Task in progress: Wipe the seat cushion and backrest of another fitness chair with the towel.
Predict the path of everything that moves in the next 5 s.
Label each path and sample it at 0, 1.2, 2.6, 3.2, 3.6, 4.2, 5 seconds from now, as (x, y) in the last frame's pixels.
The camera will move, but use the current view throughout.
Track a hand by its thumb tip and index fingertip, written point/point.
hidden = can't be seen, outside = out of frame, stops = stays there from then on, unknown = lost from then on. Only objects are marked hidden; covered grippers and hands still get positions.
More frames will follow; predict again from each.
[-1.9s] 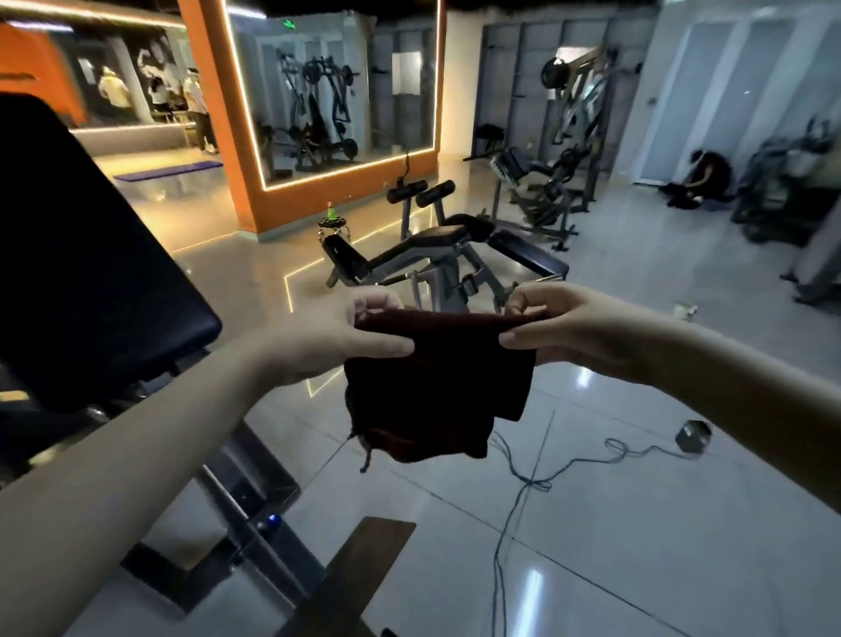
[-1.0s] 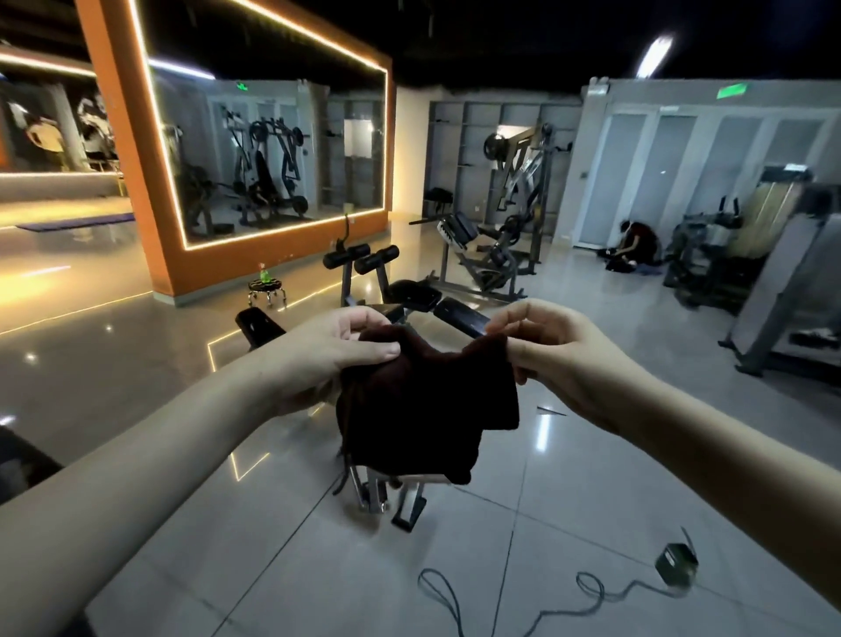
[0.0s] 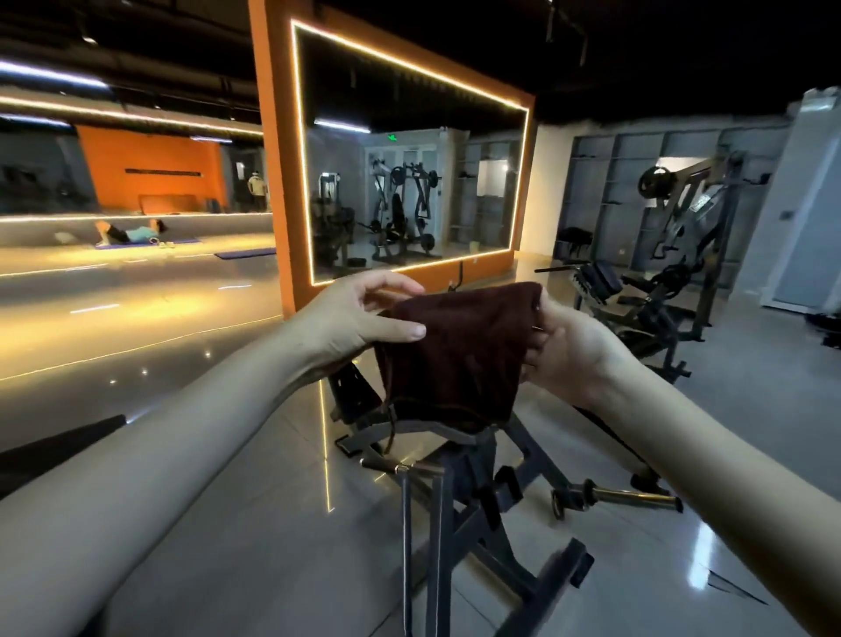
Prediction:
dark maroon towel: (456, 357) (356, 304) (487, 384) (471, 399) (493, 391) (482, 397) (477, 395)
left hand: (424, 341)/(426, 295) (341, 288)/(337, 288) (433, 406)/(431, 395) (448, 412)/(439, 392) stops
right hand: (535, 292)/(497, 311) (375, 276)/(379, 288) (486, 391)/(493, 382) (462, 406)/(470, 399) (488, 394)/(496, 388) (478, 401)/(485, 394) (474, 398)/(481, 391)

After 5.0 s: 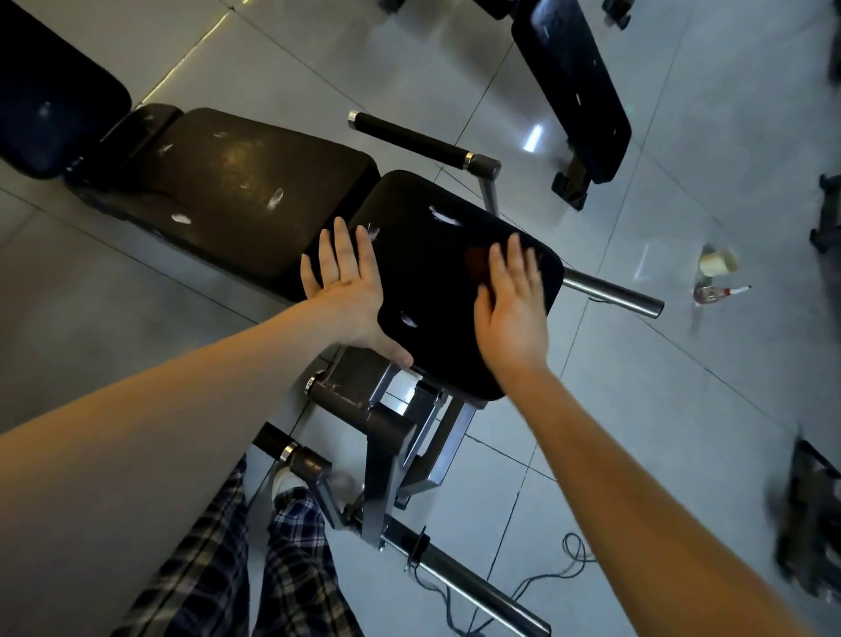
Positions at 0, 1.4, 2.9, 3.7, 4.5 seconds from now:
dark maroon towel: (489, 263) (474, 273) (455, 219) (450, 219) (431, 199)
right hand: (483, 283)/(497, 244) (481, 300)/(472, 255) (457, 243)/(447, 201) (457, 242)/(447, 199) (416, 221)/(418, 182)

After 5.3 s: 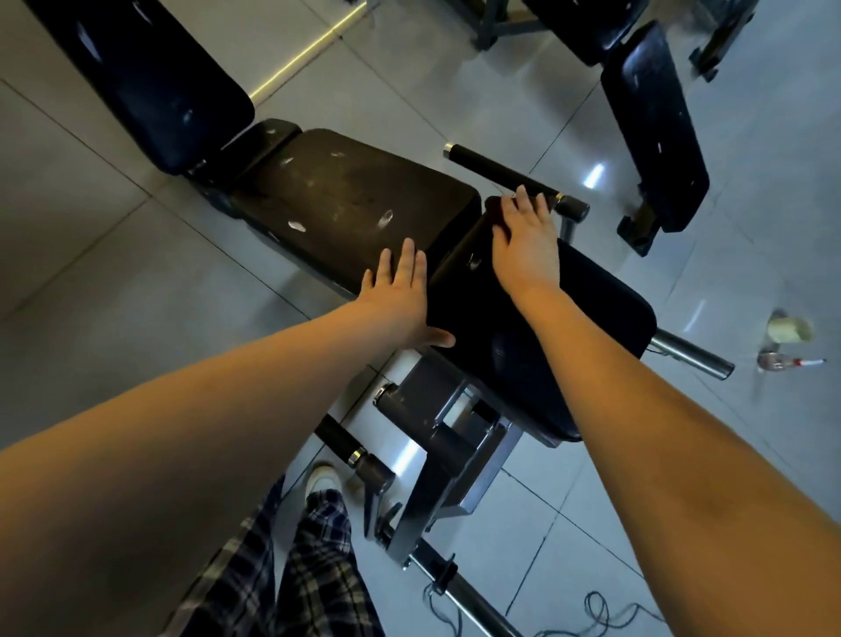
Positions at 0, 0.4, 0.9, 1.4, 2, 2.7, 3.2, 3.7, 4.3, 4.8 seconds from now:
dark maroon towel: (505, 210) (477, 293) (481, 241) (529, 248) (533, 339) (554, 346) (502, 234) (469, 288) (465, 308) (526, 249)
left hand: (451, 338)/(419, 249) (419, 324)/(417, 248) (423, 321)/(420, 245) (407, 339)/(426, 261) (408, 304)/(456, 245) (412, 330)/(511, 232) (410, 327)/(492, 200) (417, 325)/(494, 205) (420, 330)/(492, 236) (411, 339)/(481, 240)
right hand: (500, 223)/(509, 191) (450, 345)/(441, 304) (473, 268)/(477, 230) (524, 265)/(528, 223) (509, 360)/(527, 317) (523, 351)/(551, 328) (481, 250)/(495, 213) (440, 303)/(446, 265) (430, 317)/(447, 279) (517, 244)/(534, 247)

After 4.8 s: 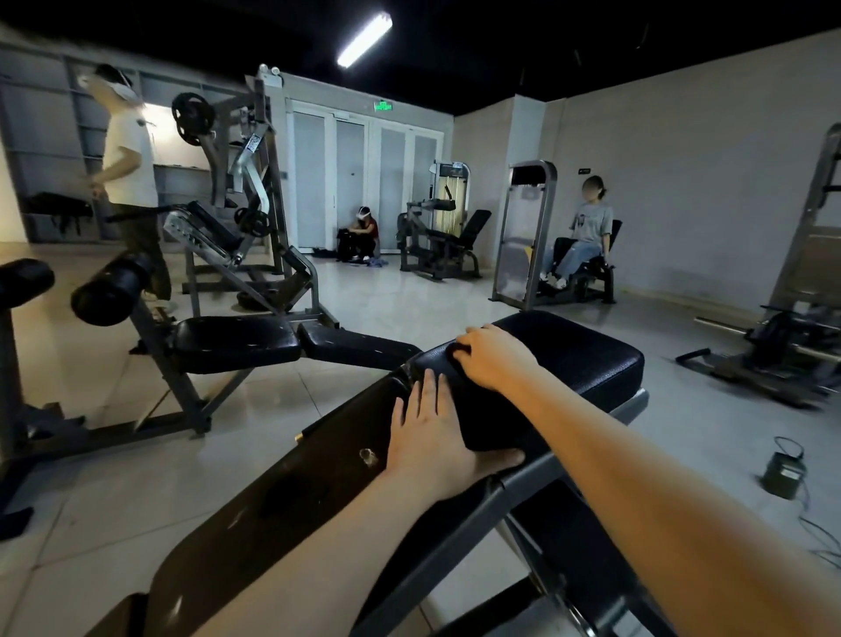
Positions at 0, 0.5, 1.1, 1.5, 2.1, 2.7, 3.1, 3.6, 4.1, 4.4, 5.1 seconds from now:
dark maroon towel: (459, 351) (537, 403) (607, 390) (635, 365) (525, 409) (548, 343) (529, 356) (438, 372) (525, 321) (449, 354) (375, 398)
left hand: (527, 450)/(441, 367) (506, 487)/(474, 364) (496, 461)/(476, 363) (487, 451)/(477, 366) (483, 419)/(478, 366) (525, 453)/(454, 354) (519, 442)/(429, 357) (523, 447)/(427, 361) (519, 444)/(428, 365) (481, 427)/(421, 358) (394, 607)/(326, 464)
right hand: (455, 349)/(456, 350) (529, 434)/(531, 384) (585, 399)/(622, 376) (619, 377)/(646, 359) (499, 444)/(532, 392) (536, 360)/(529, 357) (537, 366)/(507, 347) (443, 377)/(420, 374) (535, 327)/(521, 326) (460, 358)/(433, 350) (378, 402)/(361, 388)

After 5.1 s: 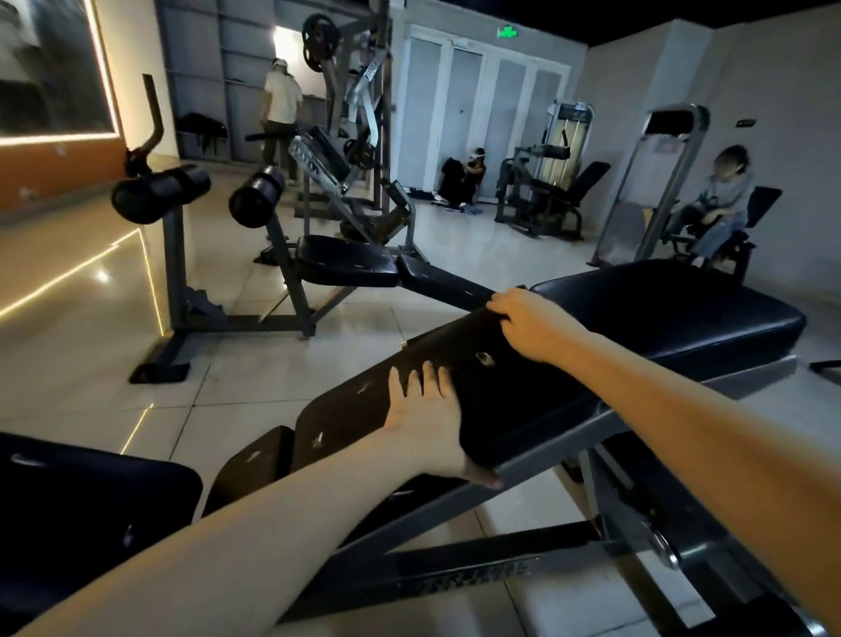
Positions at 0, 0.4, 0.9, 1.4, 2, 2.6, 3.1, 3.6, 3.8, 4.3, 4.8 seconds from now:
dark maroon towel: (497, 313) (483, 307) (520, 343) (483, 305) (522, 358) (472, 337) (475, 349) (453, 339) (489, 357) (438, 334) (492, 368)
left hand: (498, 481)/(447, 359) (490, 474)/(448, 358) (483, 471)/(450, 358) (478, 464)/(452, 359) (492, 470)/(452, 358) (490, 468)/(448, 358) (493, 471)/(451, 358) (492, 470)/(444, 359) (493, 473)/(445, 361) (493, 472)/(443, 359) (485, 464)/(445, 362)
right hand: (501, 316)/(483, 302) (487, 301)/(473, 295) (536, 371)/(496, 348) (484, 310)/(466, 301) (527, 396)/(491, 364) (481, 342)/(458, 329) (483, 356)/(458, 334) (465, 345)/(440, 333) (494, 393)/(456, 367) (442, 335)/(440, 334) (493, 411)/(459, 374)

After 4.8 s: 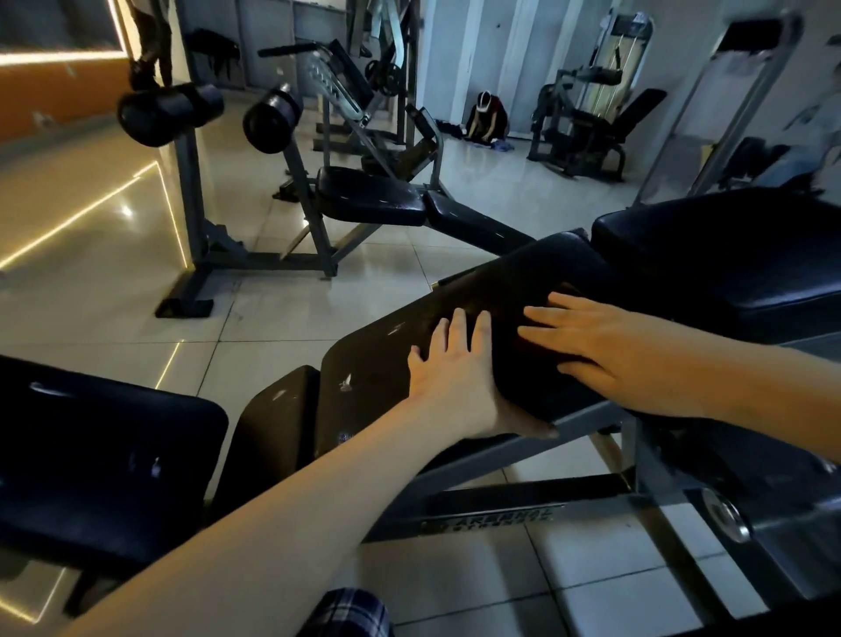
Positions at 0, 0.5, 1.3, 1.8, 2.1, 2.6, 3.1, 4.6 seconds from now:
dark maroon towel: (552, 310) (475, 273) (483, 265) (576, 310) (542, 246) (542, 298) (438, 301) (459, 309)
left hand: (532, 417)/(489, 303) (528, 383)/(488, 302) (536, 418)/(478, 307) (540, 418)/(476, 309) (532, 417)/(477, 311) (476, 444)/(440, 332) (461, 441)/(429, 342) (400, 467)/(318, 379)
right hand: (550, 360)/(510, 316) (480, 272)/(470, 273) (495, 264)/(476, 255) (593, 365)/(532, 336) (555, 251)/(527, 241) (555, 317)/(516, 287) (450, 319)/(418, 300) (487, 324)/(438, 322)

